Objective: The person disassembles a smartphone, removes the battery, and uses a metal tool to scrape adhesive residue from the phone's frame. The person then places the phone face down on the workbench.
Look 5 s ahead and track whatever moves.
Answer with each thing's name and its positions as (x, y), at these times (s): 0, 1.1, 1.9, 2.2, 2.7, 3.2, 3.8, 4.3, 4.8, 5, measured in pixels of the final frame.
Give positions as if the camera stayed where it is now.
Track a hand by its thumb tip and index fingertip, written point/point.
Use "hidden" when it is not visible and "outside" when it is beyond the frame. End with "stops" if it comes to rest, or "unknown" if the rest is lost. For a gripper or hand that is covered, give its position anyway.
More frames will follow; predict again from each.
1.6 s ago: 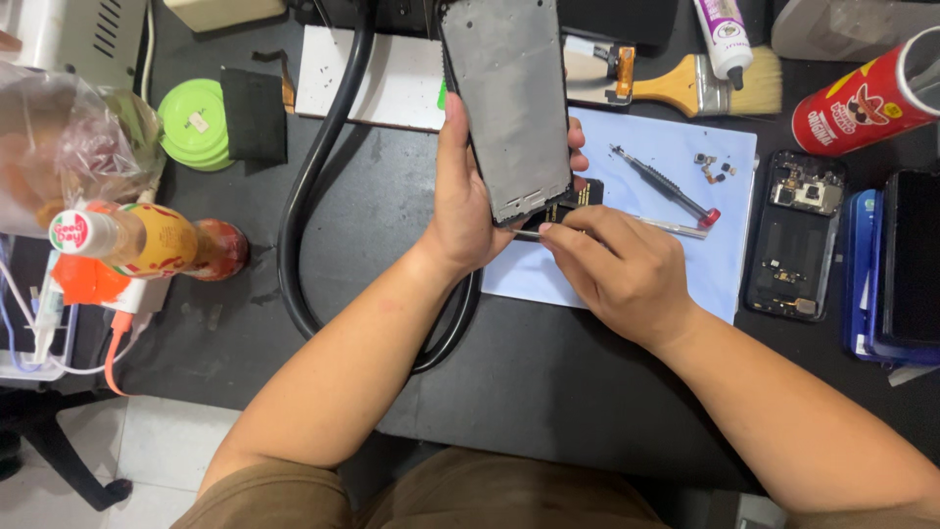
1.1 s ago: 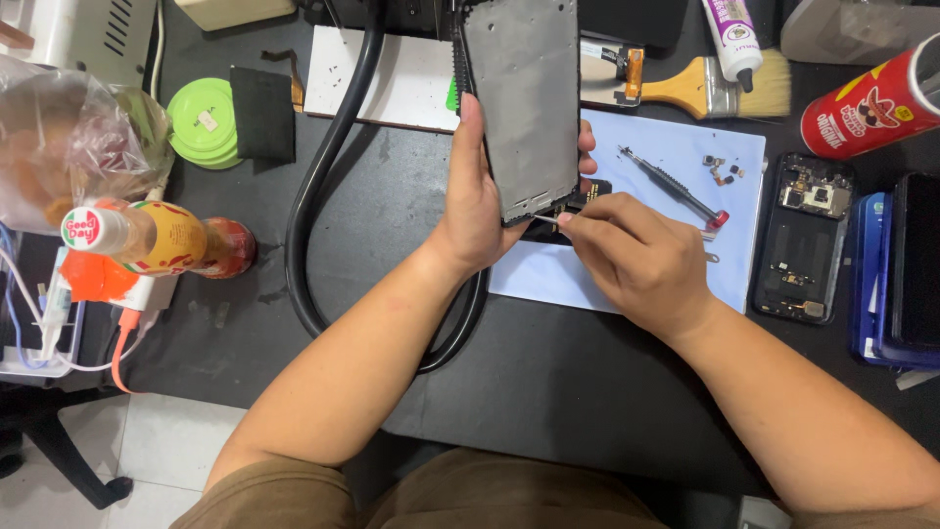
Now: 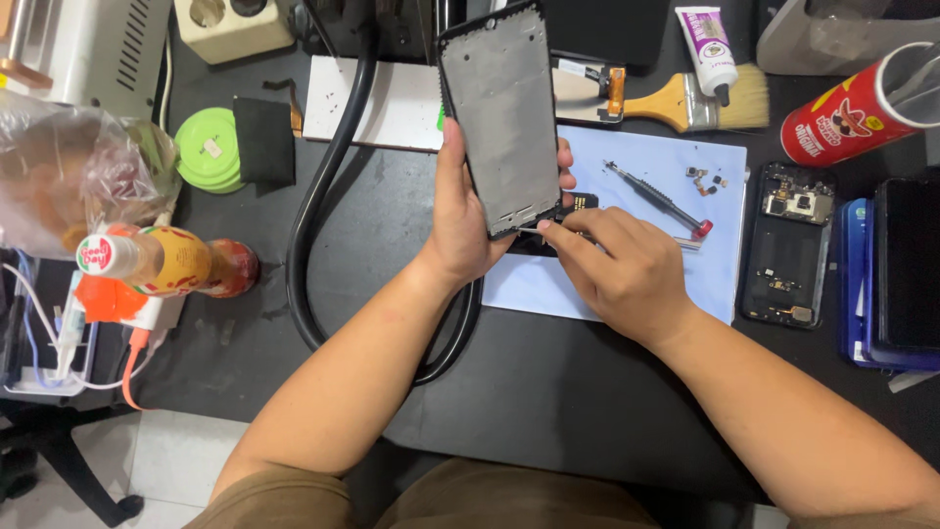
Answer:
smartphone frame with grey metal plate: (502, 121) (484, 109) (481, 110) (480, 108) (481, 107) (480, 109) (486, 112) stops
flat metal scraping tool: (530, 231) (703, 263) (709, 257) (706, 257) (707, 255) (707, 253) (714, 247) (708, 265) stops
left hand: (440, 120)/(552, 128) (418, 109)/(536, 100) (415, 109)/(533, 94) (413, 108)/(536, 94) (414, 105)/(535, 90) (413, 108)/(535, 93) (420, 110)/(540, 97) stops
right hand: (553, 242)/(546, 226) (570, 222)/(573, 210) stops

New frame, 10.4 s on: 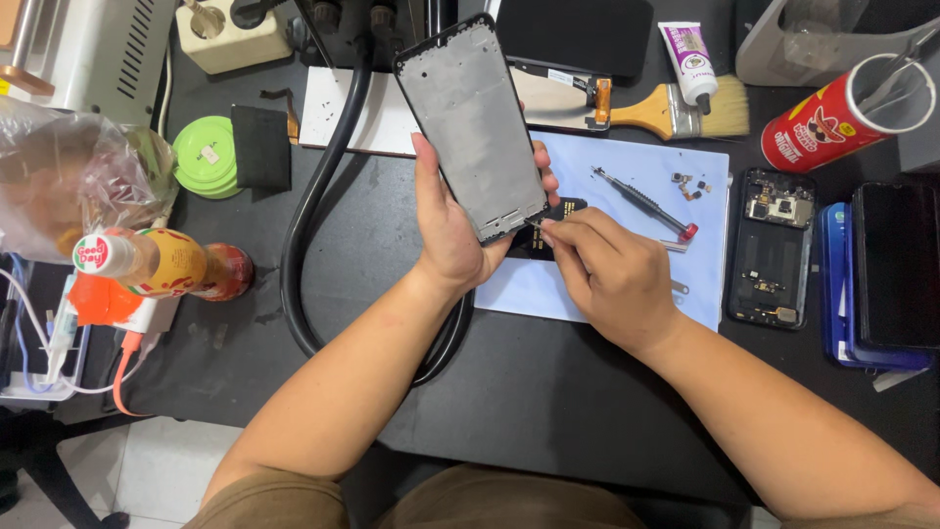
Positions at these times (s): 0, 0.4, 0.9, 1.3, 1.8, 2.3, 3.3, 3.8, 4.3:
smartphone frame with grey metal plate: (472, 129) (475, 129) (471, 127) (474, 128) (471, 127) (472, 125) (470, 127) (486, 132) (494, 136)
flat metal scraping tool: (679, 287) (680, 281) (536, 223) (680, 273) (672, 284) (681, 272) stops
left hand: (408, 136)/(526, 133) (410, 134)/(531, 138) (407, 134)/(528, 133) (408, 133)/(530, 134) (406, 133)/(524, 125) (406, 132)/(527, 129) (408, 134)/(527, 128) (423, 142)/(539, 149) (430, 151)/(546, 159)

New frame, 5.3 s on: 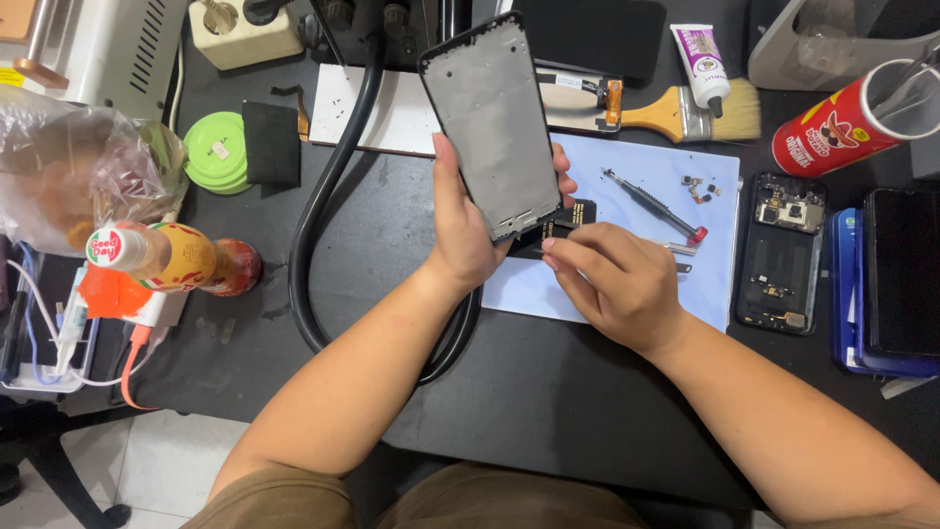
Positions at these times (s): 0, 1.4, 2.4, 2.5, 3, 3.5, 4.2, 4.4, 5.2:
smartphone frame with grey metal plate: (492, 128) (548, 131) (551, 125) (580, 155) (625, 261) (644, 288) (614, 270) (603, 274) (599, 270)
flat metal scraping tool: (683, 267) (695, 283) (776, 302) (779, 299) hidden hidden hidden hidden hidden
silver round-handled craft knife: (680, 248) (680, 248) (597, 245) (608, 242) (769, 191) (764, 187) (761, 189) (751, 207) (668, 223)
left hand: (431, 134)/(549, 142) (503, 163)/(560, 129) (552, 207)/(548, 122) (576, 229)/(571, 137) (614, 300)/(637, 219) (628, 333)/(651, 247) (597, 315)/(623, 237) (591, 314)/(617, 238) (586, 315)/(609, 233)
right hand: (546, 257)/(553, 244) (554, 275)/(551, 266) (609, 258)/(616, 241) (619, 250)/(629, 240) (756, 195)/(776, 187) (750, 189)/(766, 180) (745, 188)/(757, 180) (728, 199)/(740, 190) (664, 235)/(673, 220)

